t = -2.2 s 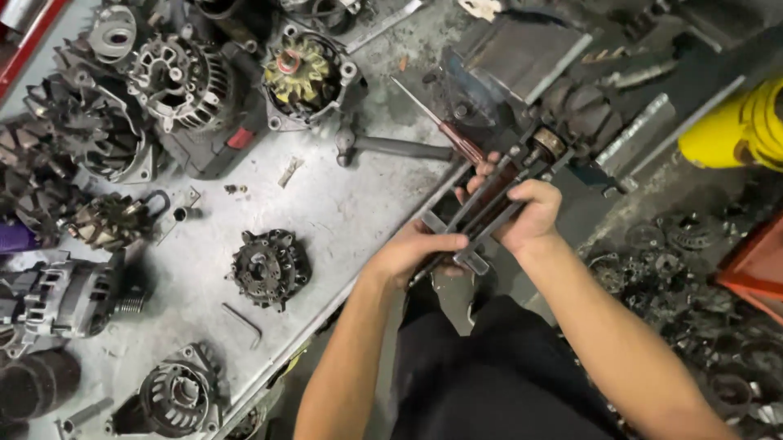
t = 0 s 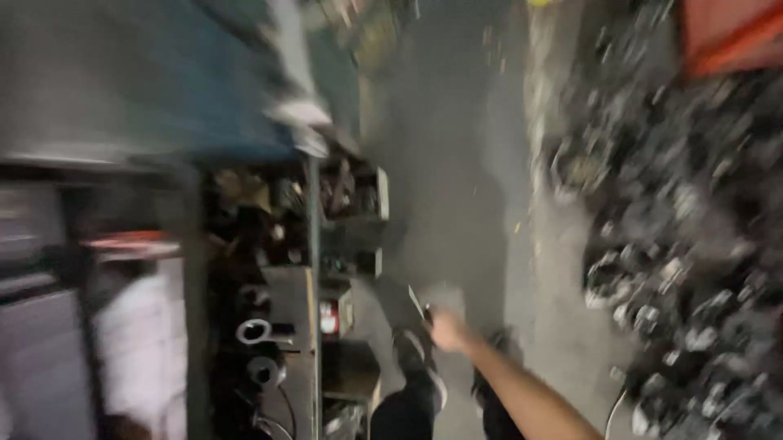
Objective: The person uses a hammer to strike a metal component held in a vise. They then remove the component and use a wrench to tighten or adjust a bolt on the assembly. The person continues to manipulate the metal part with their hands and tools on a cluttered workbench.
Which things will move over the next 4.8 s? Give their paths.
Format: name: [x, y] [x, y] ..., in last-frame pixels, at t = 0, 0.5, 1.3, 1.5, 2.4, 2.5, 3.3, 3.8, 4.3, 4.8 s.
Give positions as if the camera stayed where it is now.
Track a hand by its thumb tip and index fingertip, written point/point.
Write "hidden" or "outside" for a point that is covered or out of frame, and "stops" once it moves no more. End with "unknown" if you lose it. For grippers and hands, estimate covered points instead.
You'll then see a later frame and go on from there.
two-jaw steel bearing puller: hidden [129, 383] [138, 407] [133, 419] outside outside [196, 375] [142, 400] outside [96, 431]
thin metal rod: [417, 302] [498, 322] [153, 287] [162, 276] outside outside hidden hidden hidden hidden
left hand: [181, 403]/[221, 377] outside/[157, 395] [59, 387]/[179, 375] [77, 389]/[168, 417] [101, 383]/outside [88, 392]/outside [164, 347]/[207, 373] [129, 358]/[168, 392] [85, 379]/[127, 423] [61, 384]/[111, 435]
right hand: [427, 328]/[433, 326] [525, 349]/[513, 353] [115, 331]/[158, 337] [124, 331]/[176, 330] outside outside outside outside outside [156, 341]/[220, 288]

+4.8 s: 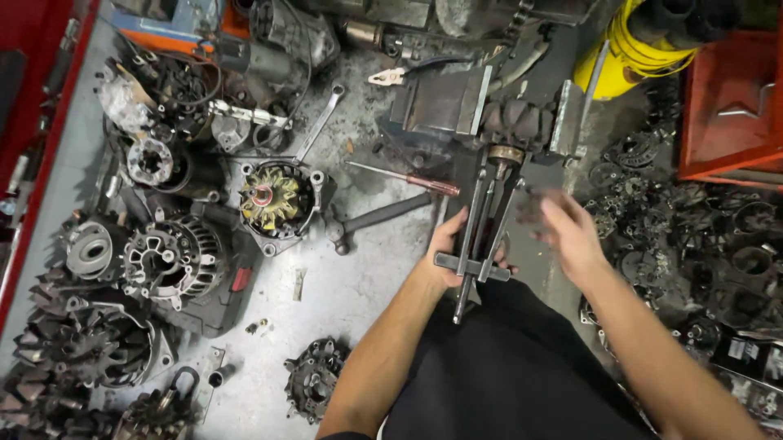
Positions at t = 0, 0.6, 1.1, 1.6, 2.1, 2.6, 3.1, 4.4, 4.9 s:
two-jaw steel bearing puller: [481, 232] [480, 233] [480, 222] [482, 229] [493, 206] [481, 212] [480, 231] [499, 204] [506, 207]
chrome socket: hidden hidden hidden hidden hidden hidden hidden [461, 263] [494, 252]
left hand: [464, 207]/[490, 235] [462, 212]/[493, 229] [485, 265]/[481, 257] [490, 276]/[479, 260] [500, 269]/[485, 252] [496, 249]/[492, 248] [499, 267]/[489, 270] [464, 279]/[446, 252] [506, 263]/[481, 236]
right hand: [534, 198]/[536, 189] [506, 179]/[477, 175] [502, 166]/[469, 169] [506, 162]/[465, 168] [509, 156]/[486, 162] unknown

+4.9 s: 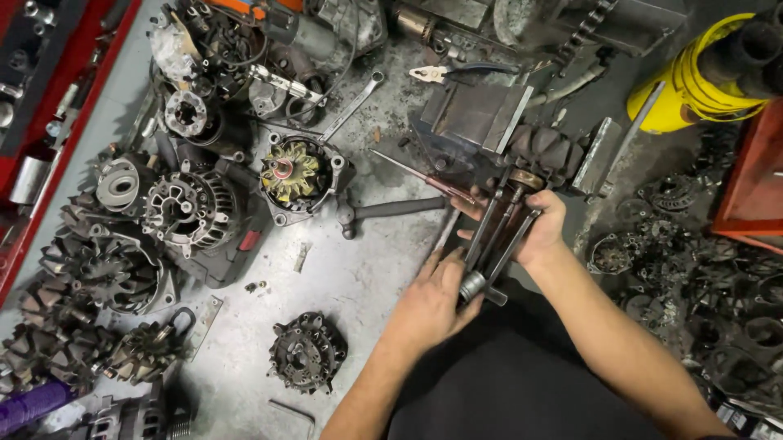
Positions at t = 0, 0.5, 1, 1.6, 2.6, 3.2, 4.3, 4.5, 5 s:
left hand: [479, 299]/[462, 267] [477, 299]/[472, 271] [484, 298]/[477, 273] [475, 290]/[478, 265] [479, 290]/[476, 267] [483, 294]/[482, 271] [497, 320]/[488, 271] [479, 302]/[454, 254] [454, 274]/[469, 282]
right hand: [540, 202]/[493, 178] [540, 201]/[495, 179] [538, 198]/[497, 178] [537, 200]/[497, 180] [536, 202]/[495, 177] [551, 188]/[500, 180] [504, 240]/[478, 213] stops

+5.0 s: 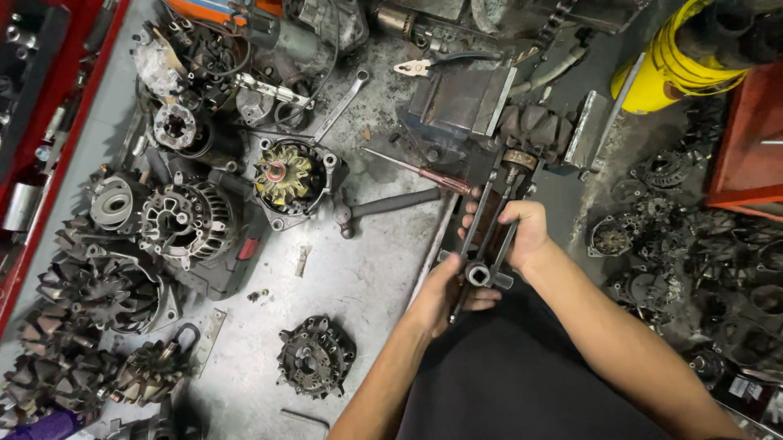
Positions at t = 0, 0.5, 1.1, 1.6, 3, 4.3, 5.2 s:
two-jaw steel bearing puller: [489, 232] [494, 228] [493, 222] [493, 222] [494, 216] [499, 211] [494, 218]
chrome socket: [477, 275] [480, 272] [476, 263] [475, 263] [477, 257] [486, 251] [482, 263]
left hand: [453, 254]/[469, 263] [441, 262]/[458, 270] [481, 295]/[459, 280] [506, 289]/[422, 242] [410, 286]/[410, 274] [438, 296]/[427, 308] [523, 320]/[504, 304]
right hand: [503, 216]/[474, 190] [506, 216]/[476, 187] [508, 209]/[480, 183] [508, 209]/[480, 182] [512, 202]/[481, 177] [519, 196]/[486, 173] [514, 203]/[480, 177]

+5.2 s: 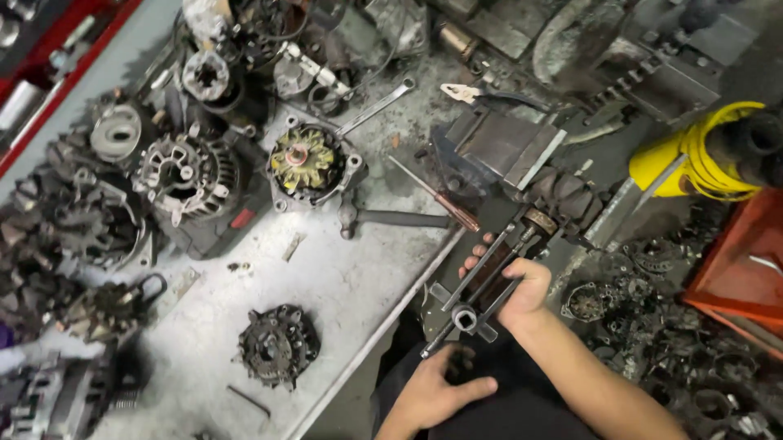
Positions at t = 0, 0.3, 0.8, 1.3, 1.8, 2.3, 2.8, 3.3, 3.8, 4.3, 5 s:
two-jaw steel bearing puller: [489, 279] [492, 284] [493, 288] [498, 273] [494, 277] [493, 278] [507, 289] [502, 281] [512, 285] [507, 288] [501, 279]
chrome socket: [465, 318] [470, 323] [471, 327] [471, 308] [469, 316] [463, 313] [485, 332] [480, 325] [486, 328] [481, 330] [469, 321]
long steel vise handle: [644, 199] [644, 199] [644, 199] [644, 199] [644, 199] [644, 199] [644, 199] [644, 199] [644, 199] [678, 219] [637, 204]
left hand: [488, 387]/[473, 363] [482, 373]/[483, 352] [467, 364]/[472, 320] [479, 407]/[469, 377] [533, 334]/[495, 284] [509, 344]/[460, 298] [459, 332]/[485, 286] [479, 328]/[478, 281] [484, 334]/[477, 283] [466, 324]/[469, 283] [450, 313]/[469, 278]
right hand: [512, 272]/[488, 236] [516, 277]/[492, 241] [518, 277]/[492, 241] [518, 265]/[493, 232] [517, 270]/[491, 237] [522, 289]/[493, 262] [531, 284]/[506, 271] [527, 276]/[492, 279] [632, 255]/[629, 245] [770, 124]/[759, 162] [635, 233]/[628, 214]

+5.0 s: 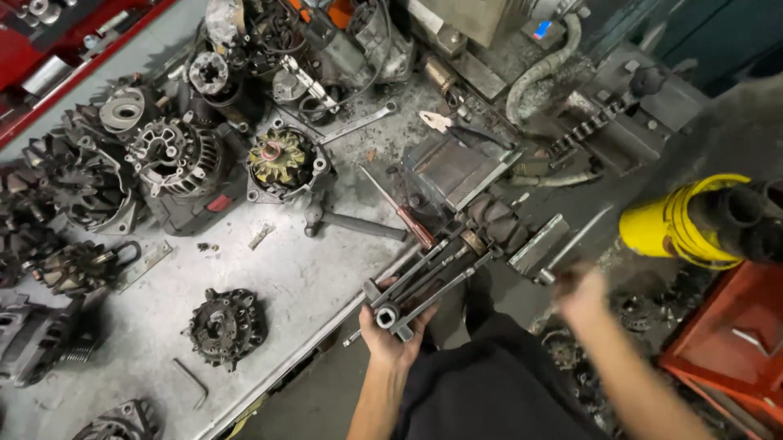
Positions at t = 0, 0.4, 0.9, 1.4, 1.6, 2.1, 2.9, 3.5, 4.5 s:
long steel vise handle: [575, 243] [522, 301] [543, 283] [553, 273] [552, 274] [603, 242] [558, 285] [534, 292] [549, 288]
right hand: [571, 270]/[569, 253] [517, 315]/[511, 303] [589, 254]/[590, 242] [620, 245]/[613, 245] [602, 285]/[587, 288] [609, 261]/[608, 257] [559, 294]/[560, 299] [538, 329]/[518, 311] [551, 287]/[552, 281]

